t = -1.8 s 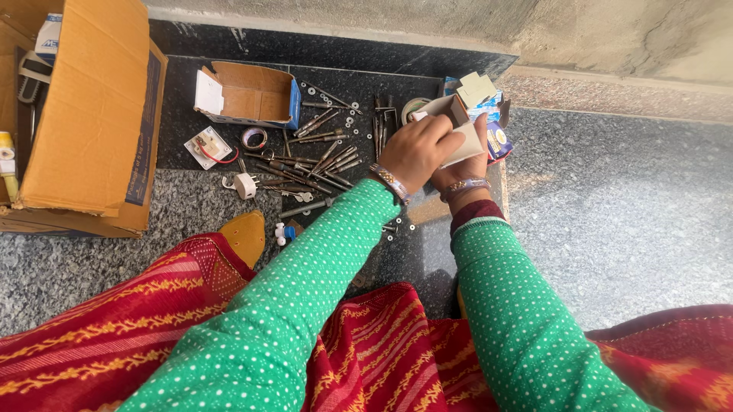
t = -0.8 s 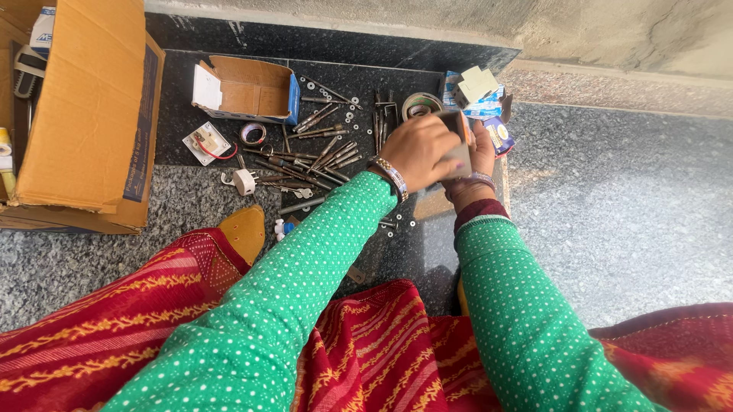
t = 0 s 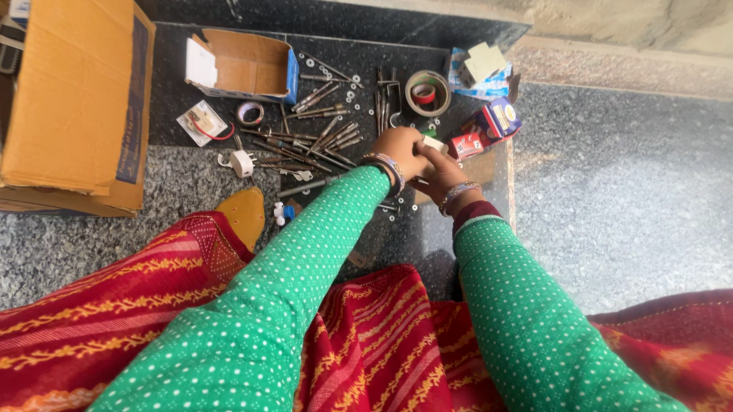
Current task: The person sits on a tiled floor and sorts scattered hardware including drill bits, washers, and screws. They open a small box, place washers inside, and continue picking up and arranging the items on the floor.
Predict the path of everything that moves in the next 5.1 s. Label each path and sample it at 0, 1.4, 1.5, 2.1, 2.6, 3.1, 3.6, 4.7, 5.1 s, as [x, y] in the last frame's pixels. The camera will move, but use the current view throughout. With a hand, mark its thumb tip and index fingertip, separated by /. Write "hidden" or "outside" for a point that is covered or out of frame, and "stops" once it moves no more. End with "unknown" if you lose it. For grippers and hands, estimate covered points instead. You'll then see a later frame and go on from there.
small metal washer: [415, 207] [415, 207] [415, 207] [415, 207] [415, 207] [415, 207] [403, 196] hidden hidden
left hand: [423, 157]/[419, 146] [403, 140]/[394, 146] [397, 137]/[392, 146] [361, 162]/[362, 156] [351, 169]/[351, 171] [346, 169]/[350, 165] [351, 177]/[353, 172] [405, 152]/[404, 149] [355, 181]/[358, 181]
right hand: [423, 146]/[415, 145] [452, 163]/[461, 162] [450, 162]/[460, 162] [454, 175]/[458, 177] [423, 147]/[432, 146] [453, 174]/[458, 177] [404, 199]/[410, 193] [440, 188]/[446, 191] [428, 152]/[436, 153]

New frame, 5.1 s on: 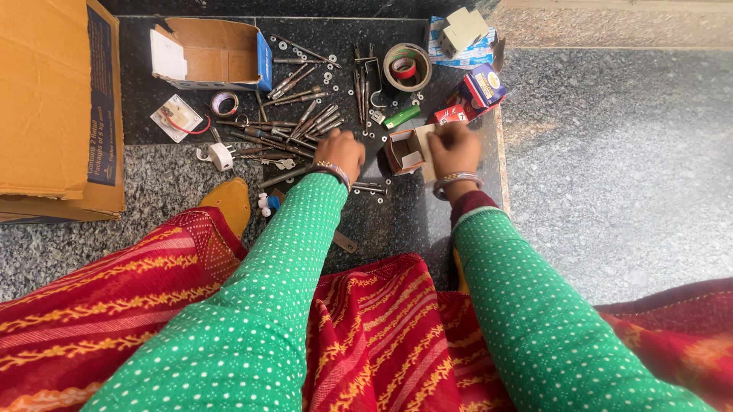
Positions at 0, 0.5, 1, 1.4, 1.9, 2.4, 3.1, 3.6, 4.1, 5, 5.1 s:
left hand: [356, 167]/[358, 166] [357, 176]/[357, 176] [372, 171]/[371, 175] [380, 171]/[377, 175] [378, 168]/[376, 172] [379, 167]/[380, 170] [376, 169]/[378, 171] [379, 170]/[380, 171] [391, 133]/[388, 128] [351, 174]/[354, 174] [353, 175]/[354, 175]
right hand: [430, 132]/[438, 133] [444, 152]/[451, 156] [402, 184]/[399, 174] [403, 189]/[400, 169] [410, 190]/[411, 185] [408, 186]/[412, 181] [407, 189]/[411, 185] [411, 191]/[413, 189] [402, 181]/[400, 175] [416, 181]/[422, 182] [403, 193]/[409, 190]

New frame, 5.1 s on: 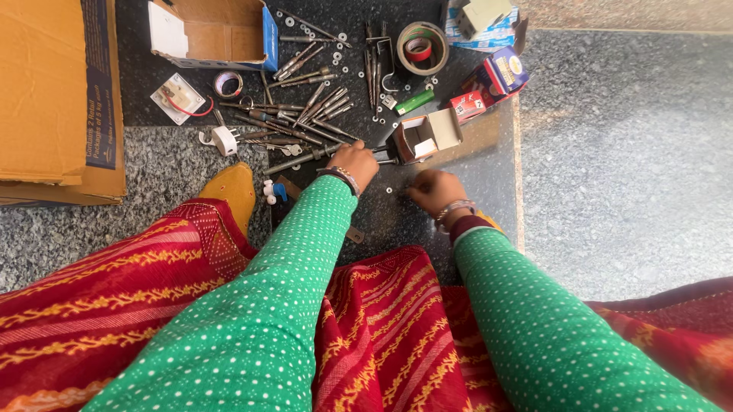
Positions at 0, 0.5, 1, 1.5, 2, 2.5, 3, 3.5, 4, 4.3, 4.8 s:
left hand: [359, 171]/[360, 171] [370, 164]/[367, 166] [372, 169]/[368, 170] [364, 166]/[363, 167] [366, 179]/[363, 180] [368, 180]/[364, 181] [359, 180]/[361, 176] [370, 183]/[366, 186] [370, 181]/[368, 183] [368, 180]/[366, 181] [374, 174]/[373, 177]
right hand: [411, 191]/[417, 187] [395, 188]/[397, 183] [390, 189]/[393, 189] [394, 185]/[396, 182] [422, 128]/[423, 126] [424, 117]/[426, 114] [425, 119]/[428, 115] [422, 114]/[427, 110] [423, 114]/[429, 110] [423, 116]/[428, 113] [398, 182]/[404, 187]

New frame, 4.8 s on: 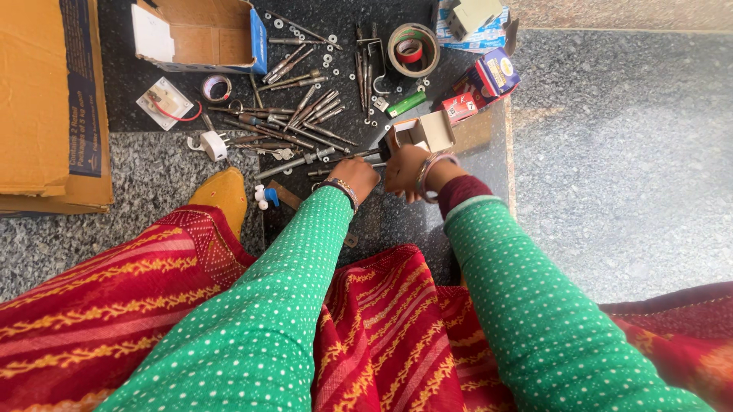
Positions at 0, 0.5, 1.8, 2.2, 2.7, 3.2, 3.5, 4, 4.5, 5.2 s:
left hand: [365, 178]/[365, 180] [369, 176]/[369, 179] [333, 156]/[332, 159] [324, 155]/[325, 158] [354, 135]/[348, 133] [403, 127]/[402, 123] [301, 165]/[303, 162] [302, 169]/[305, 170] [296, 165]/[299, 164] [420, 140]/[415, 135]
right hand: [390, 187]/[395, 192] [376, 198]/[379, 191] [411, 119]/[414, 115] [421, 121]/[427, 122] [379, 138]/[382, 127] [434, 105]/[438, 103] [390, 123]/[392, 117] [360, 135]/[364, 131] [359, 136]/[363, 133] [427, 98]/[430, 97]

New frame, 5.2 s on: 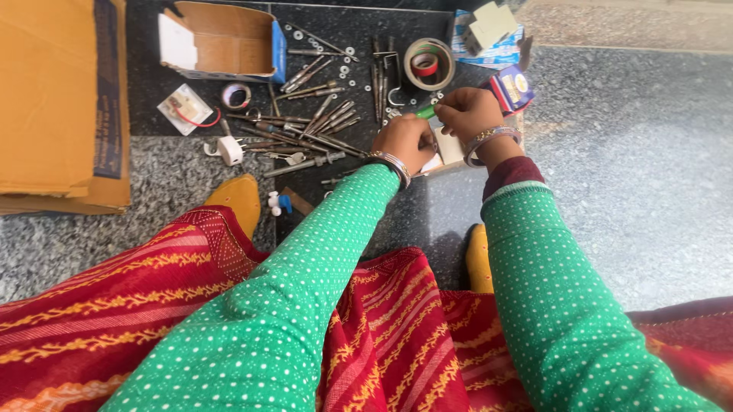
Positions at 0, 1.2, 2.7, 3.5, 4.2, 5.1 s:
left hand: [430, 150]/[425, 144] [384, 119]/[383, 115] [390, 135]/[394, 124] [410, 124]/[404, 120] [435, 165]/[430, 157] [387, 114]/[388, 118]
right hand: [438, 109]/[441, 108] [443, 72]/[454, 70] [416, 100]/[424, 104] [427, 115]/[438, 105] [437, 106]/[442, 104] [426, 111]/[428, 107]

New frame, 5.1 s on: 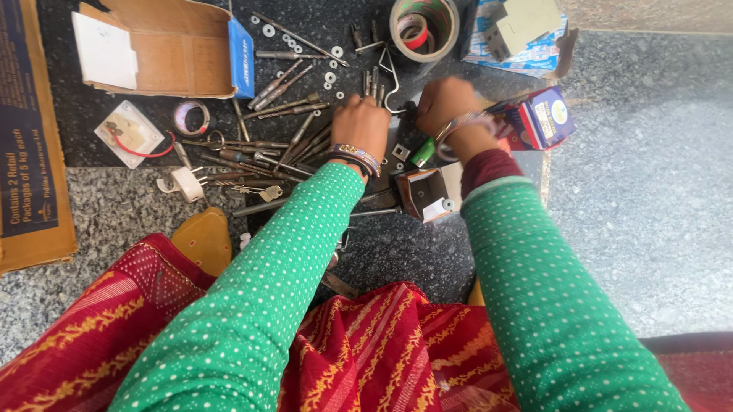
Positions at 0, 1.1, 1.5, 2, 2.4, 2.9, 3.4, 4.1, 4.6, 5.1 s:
left hand: [378, 120]/[378, 124] [364, 110]/[368, 108] [358, 113]/[366, 111] [362, 148]/[362, 138] [368, 141]/[370, 137] [369, 141]/[374, 133] [379, 143]/[378, 139] [373, 160]/[372, 149] [373, 155]/[371, 149] [387, 138]/[384, 133]
right hand: [423, 117]/[425, 111] [421, 191]/[422, 194] [427, 131]/[429, 135] [430, 110]/[436, 112] [422, 117]/[428, 116] [420, 117]/[427, 116] [419, 119]/[424, 119] [410, 119]/[418, 120] stops

